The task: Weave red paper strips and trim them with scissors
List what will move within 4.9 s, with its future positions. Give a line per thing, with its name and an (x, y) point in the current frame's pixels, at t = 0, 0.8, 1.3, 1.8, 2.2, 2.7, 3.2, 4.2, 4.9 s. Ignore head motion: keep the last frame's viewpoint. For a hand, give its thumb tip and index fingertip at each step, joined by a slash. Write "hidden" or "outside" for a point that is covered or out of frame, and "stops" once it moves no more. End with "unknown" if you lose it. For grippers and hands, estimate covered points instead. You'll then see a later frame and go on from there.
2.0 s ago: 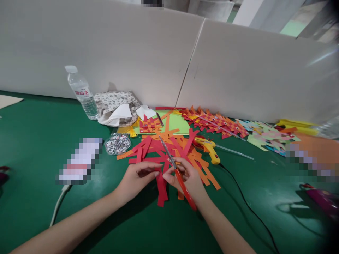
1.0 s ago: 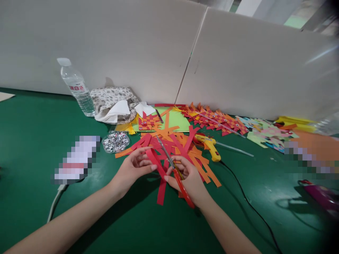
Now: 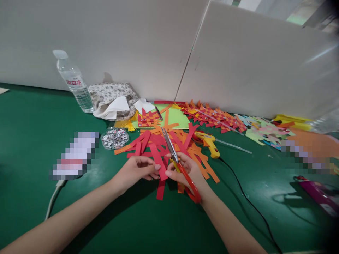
red and yellow handled scissors: (179, 164) (179, 163) (180, 161) (179, 162) (178, 163) (178, 163) (175, 167) (172, 167) (181, 160)
left hand: (162, 167)/(159, 171) (163, 170)/(159, 172) (166, 177)/(164, 179) (166, 179)/(164, 181) (166, 180)/(163, 180) (166, 181)/(163, 181) (165, 173)/(161, 170) (151, 149)/(152, 149) (162, 167)/(161, 171)
right hand: (165, 176)/(167, 158) (165, 174)/(169, 158) (166, 172)/(168, 156) (165, 172)/(168, 157) (164, 177)/(167, 158) (165, 176)/(167, 158) (163, 182)/(166, 161) (163, 185)/(165, 162) (167, 171)/(169, 156)

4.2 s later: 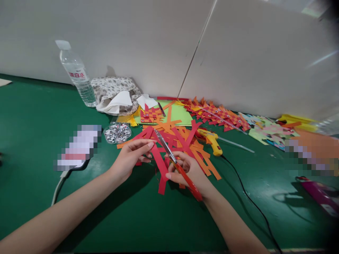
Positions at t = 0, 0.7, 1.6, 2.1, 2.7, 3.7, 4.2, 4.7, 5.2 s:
red and yellow handled scissors: (175, 163) (184, 156) (183, 157) (183, 157) (183, 157) (180, 159) (183, 157) (174, 162) (174, 162)
stacked red paper strips: (159, 162) (166, 154) (165, 156) (166, 157) (165, 157) (162, 158) (158, 150) (144, 137) (143, 137)
left hand: (155, 144)/(155, 144) (165, 162)/(164, 166) (164, 163)/(163, 166) (162, 160)/(162, 165) (165, 163)/(165, 165) (162, 156)/(158, 159) (168, 165)/(158, 163) (156, 149)/(149, 148) (156, 149)/(150, 148)
right hand: (165, 179)/(168, 158) (170, 166)/(172, 152) (169, 169)/(171, 152) (169, 171)/(171, 152) (169, 173)/(171, 153) (166, 173)/(168, 154) (168, 165)/(173, 151) (165, 171)/(170, 152) (165, 170)/(170, 152)

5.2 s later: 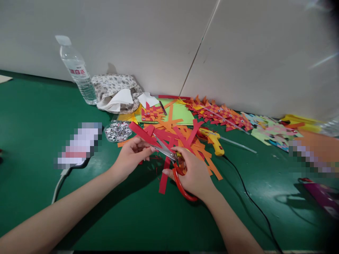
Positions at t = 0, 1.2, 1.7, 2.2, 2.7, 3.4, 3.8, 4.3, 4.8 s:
red and yellow handled scissors: (175, 162) (175, 162) (175, 161) (175, 162) (175, 161) (174, 161) (174, 162) (174, 160) (182, 158)
stacked red paper strips: (144, 136) (144, 136) (144, 136) (144, 137) (143, 137) (142, 138) (142, 139) (145, 140) (160, 155)
left hand: (157, 148)/(151, 147) (157, 150)/(151, 147) (156, 150)/(151, 147) (158, 149)/(150, 149) (158, 149)/(150, 150) (156, 151)/(154, 147) (156, 151)/(153, 148) (157, 153)/(153, 149) (171, 171)/(159, 165)
right hand: (166, 169)/(171, 151) (167, 169)/(172, 152) (167, 170)/(171, 152) (166, 170)/(171, 153) (166, 171)/(172, 155) (165, 172)/(171, 157) (165, 172)/(171, 158) (166, 169)/(173, 157) (168, 169)/(175, 153)

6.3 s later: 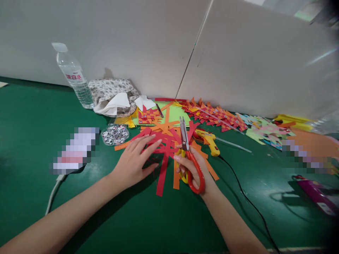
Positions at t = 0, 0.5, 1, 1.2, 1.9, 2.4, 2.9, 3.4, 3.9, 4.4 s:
red and yellow handled scissors: (188, 151) (191, 150) (189, 150) (189, 150) (189, 151) (177, 161) (182, 158) (185, 154) stops
long red paper strip: (162, 175) (162, 175) (156, 168) (156, 168) (153, 149) (154, 157) (156, 160) (166, 172) (169, 172) (161, 181)
left hand: (155, 161)/(161, 142) (147, 152)/(157, 141) (155, 164)/(159, 150) (156, 173)/(163, 161) (151, 143)/(147, 150) (155, 150)/(154, 157) (160, 159)/(157, 144) (169, 178)/(165, 180) (170, 177)/(168, 185) (169, 176)/(162, 187)
right hand: (174, 157)/(176, 147) (178, 154)/(181, 146) (177, 155)/(179, 146) (176, 155)/(179, 147) (175, 157)/(182, 146) (167, 171)/(172, 156) (170, 166)/(174, 152) (172, 162)/(175, 150) (172, 160)/(175, 149) (171, 163)/(176, 149)

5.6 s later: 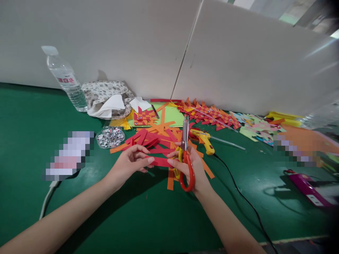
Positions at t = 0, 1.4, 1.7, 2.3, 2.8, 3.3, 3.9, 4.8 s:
long red paper strip: (160, 162) (159, 157) (160, 156) (159, 156) (159, 156) (158, 156) (158, 156) (158, 151)
left hand: (155, 158)/(147, 154) (147, 149)/(147, 145) (152, 159)/(148, 147) (153, 158)/(146, 148) (153, 157)/(147, 148) (153, 157)/(146, 148) (150, 153)/(145, 149) (146, 148)/(142, 146)

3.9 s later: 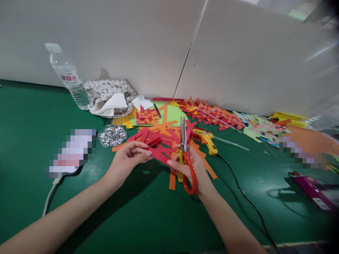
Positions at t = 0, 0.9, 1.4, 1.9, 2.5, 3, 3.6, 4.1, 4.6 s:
red and yellow handled scissors: (185, 153) (191, 151) (193, 149) (200, 149) (198, 148) (196, 148) (200, 147) stops
long red paper strip: (160, 156) (161, 150) (162, 151) (162, 153) (162, 151) stops
left hand: (153, 152)/(147, 148) (148, 147)/(145, 145) (149, 148)/(147, 146) (147, 150)/(147, 151) (151, 152)/(149, 147) (150, 152)/(148, 150) (156, 166)/(162, 151) (166, 208)/(179, 186) (167, 203)/(178, 184)
right hand: (168, 163)/(176, 148) (173, 159)/(183, 143) (175, 158)/(186, 143) (182, 152)/(190, 141) (178, 153)/(191, 140) (178, 154)/(189, 140) (183, 150)/(193, 140) stops

